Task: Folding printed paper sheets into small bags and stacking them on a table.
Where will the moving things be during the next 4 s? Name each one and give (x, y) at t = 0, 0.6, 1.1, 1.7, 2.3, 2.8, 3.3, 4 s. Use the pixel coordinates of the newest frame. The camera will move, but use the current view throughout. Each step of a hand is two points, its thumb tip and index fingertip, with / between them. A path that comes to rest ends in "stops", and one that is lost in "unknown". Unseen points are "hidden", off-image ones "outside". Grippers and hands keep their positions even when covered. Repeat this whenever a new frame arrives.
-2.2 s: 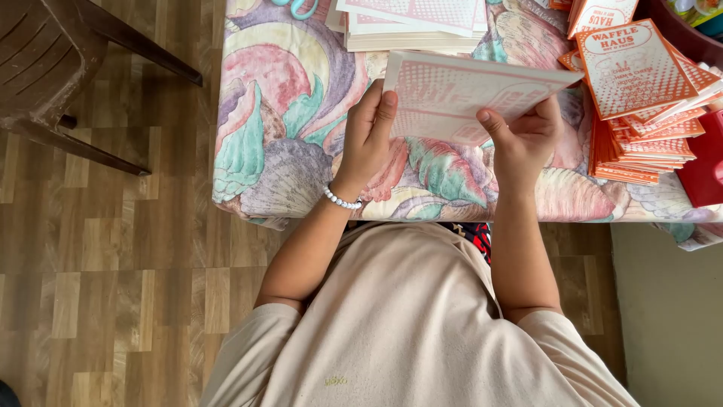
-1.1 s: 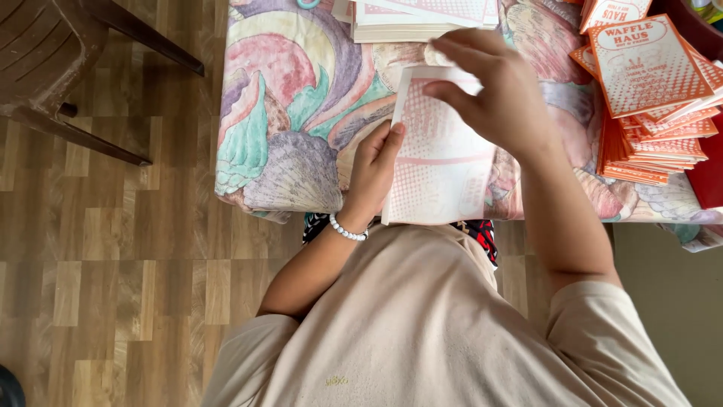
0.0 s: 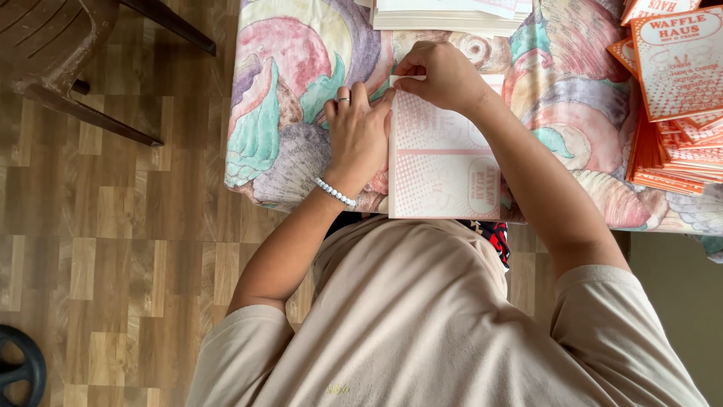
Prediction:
left hand: (388, 111)/(392, 94) (387, 110)/(392, 87) (380, 93)/(393, 66) (382, 106)/(407, 72) (388, 105)/(399, 86) (395, 113)/(409, 86) (402, 109)/(410, 101) (406, 112)/(415, 93)
right hand: (398, 83)/(400, 76) (399, 82)/(395, 84) (395, 81)/(406, 90) (435, 81)/(427, 81) (453, 86)/(444, 91) (462, 84)/(460, 90) (472, 88)/(472, 103) (448, 88)/(440, 85)

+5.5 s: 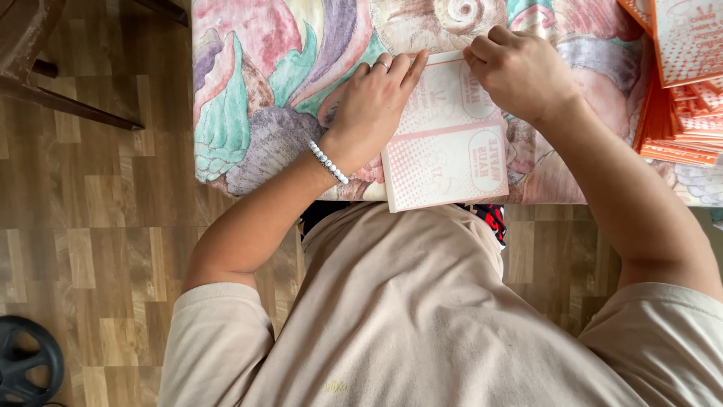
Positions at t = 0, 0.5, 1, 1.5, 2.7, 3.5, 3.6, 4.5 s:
orange-printed Waffle Haus paper bag sheet: (443, 130) (443, 129) (443, 129) (447, 128) (460, 123) (493, 126) (499, 128) (473, 166)
left hand: (390, 88)/(425, 49) (393, 87)/(417, 54) (395, 84)/(433, 38) (395, 83)/(425, 50) (401, 88)/(385, 31) (409, 133)/(411, 130) (410, 134)/(416, 127) (383, 121)/(387, 112)
right hand: (473, 53)/(483, 62) (461, 57)/(453, 51) (483, 41)/(468, 34) (461, 50)/(480, 59) (496, 113)/(531, 58) (536, 113)/(608, 52) (537, 124)/(597, 62) (553, 139)/(552, 130)

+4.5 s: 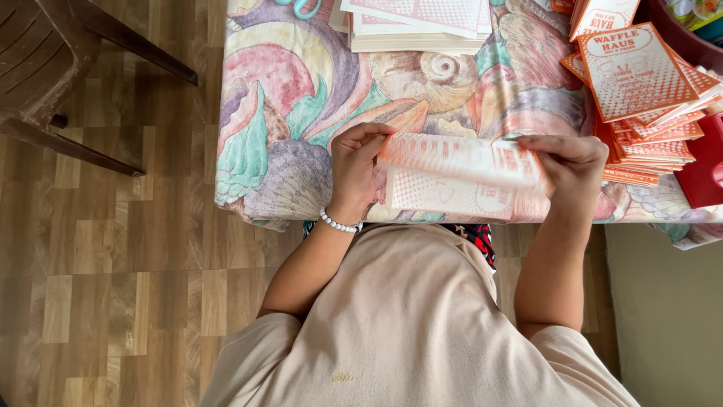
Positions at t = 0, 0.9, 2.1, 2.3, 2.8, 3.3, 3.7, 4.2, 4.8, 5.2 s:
orange-printed Waffle Haus paper bag sheet: (465, 173) (448, 146) (415, 164) (415, 176) (426, 179) (444, 167) (446, 164) (453, 170) (453, 147) (437, 123)
left hand: (388, 138)/(393, 129) (416, 146)/(403, 115) (401, 120)/(417, 80) (407, 128)/(419, 82) (407, 133)/(415, 130) (418, 135)/(412, 115) (420, 138)/(402, 105) (421, 141)/(419, 125) (408, 110)/(412, 105) (385, 118)/(388, 108)
right hand: (528, 150)/(526, 142) (453, 126)/(469, 75) (447, 182)/(447, 186) (444, 200)/(446, 201) (459, 166)/(484, 179) (477, 134)/(496, 91) (480, 138)/(497, 108) (485, 132)/(502, 104) (467, 77)/(498, 19) (393, 138)/(399, 134)

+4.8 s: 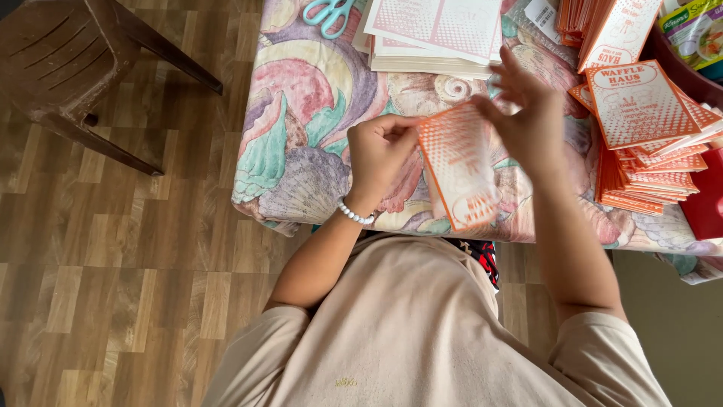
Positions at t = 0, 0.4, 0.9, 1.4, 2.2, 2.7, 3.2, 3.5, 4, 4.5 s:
orange-printed Waffle Haus paper bag sheet: (459, 164) (444, 142) (445, 142) (442, 144) (445, 144) (440, 145) (442, 146) (437, 143) (432, 146) (441, 148)
left hand: (418, 127)/(422, 123) (396, 133)/(400, 125) (403, 162)/(412, 153) (397, 175)/(408, 160) (402, 172)/(413, 146) (400, 172)/(408, 146) (395, 172)/(412, 145) (396, 172)/(411, 145) (395, 174)/(407, 141) (398, 173)/(405, 140)
right hand: (475, 101)/(505, 50) (402, 153)/(409, 150) (418, 175)/(420, 174) (433, 172)/(431, 173) (434, 176)/(433, 178) (416, 142)/(412, 127) (487, 134)/(480, 119) (451, 171)/(446, 171) (413, 141)/(415, 123) (477, 130)/(480, 119)

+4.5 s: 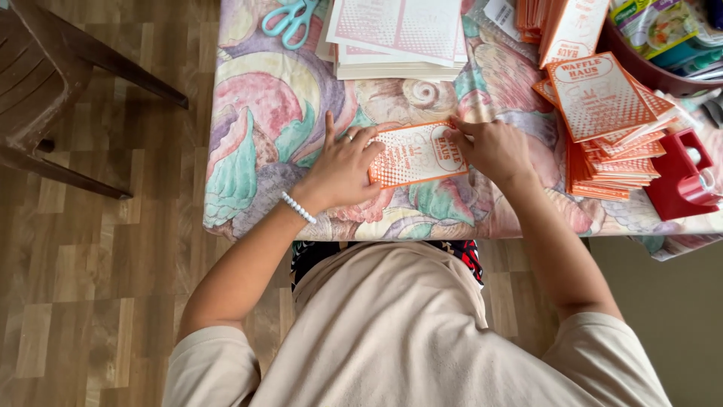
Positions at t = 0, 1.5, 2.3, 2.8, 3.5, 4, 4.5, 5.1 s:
orange-printed Waffle Haus paper bag sheet: (418, 154) (594, 95) stops
bunch of white and orange printed paper sheets: (398, 24) (398, 24) (402, 0) outside (424, 1) (427, 3) outside (303, 60)
left hand: (377, 184)/(381, 150) (416, 182)/(417, 174) (412, 176)/(415, 166) (389, 59)/(403, 44) (400, 32)/(415, 27) (394, 37)/(394, 53) (458, 70)/(409, 9) (266, 104)/(250, 85)
right hand: (452, 134)/(453, 123) (623, 125)/(612, 96) (425, 54)/(419, 52) (448, 29)/(445, 17) (436, 39)/(432, 27) (419, 61)/(434, 11) (474, 16)/(469, 16) (445, 55)/(448, 60)

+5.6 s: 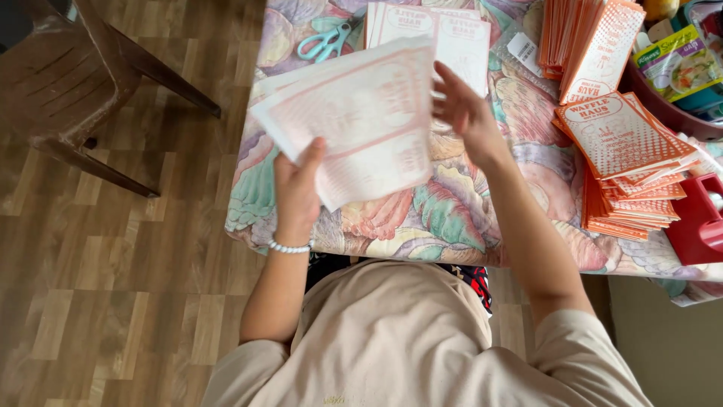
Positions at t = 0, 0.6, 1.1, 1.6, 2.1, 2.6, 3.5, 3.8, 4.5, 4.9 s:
bunch of white and orange printed paper sheets: (356, 122) (453, 148) (449, 151) (450, 145) (448, 176) (437, 163) (452, 167) (447, 168) (443, 164) (446, 178)
left hand: (323, 142)/(320, 127) (407, 139)/(405, 148) (391, 143)/(392, 144) (391, 140)/(398, 142) (422, 144)/(442, 144) (374, 151)/(375, 140) (386, 154)/(390, 163) (386, 154)/(391, 163) (384, 155)/(390, 164) (371, 160)/(380, 161)
right hand: (444, 110)/(435, 64) (480, 155)/(498, 146) (477, 158)/(497, 145) (480, 157)/(504, 138) (461, 156)/(490, 97) (486, 161)/(500, 159) (521, 174)/(587, 140) (482, 143)/(487, 121) (479, 130)/(473, 128) (486, 174)/(555, 98)

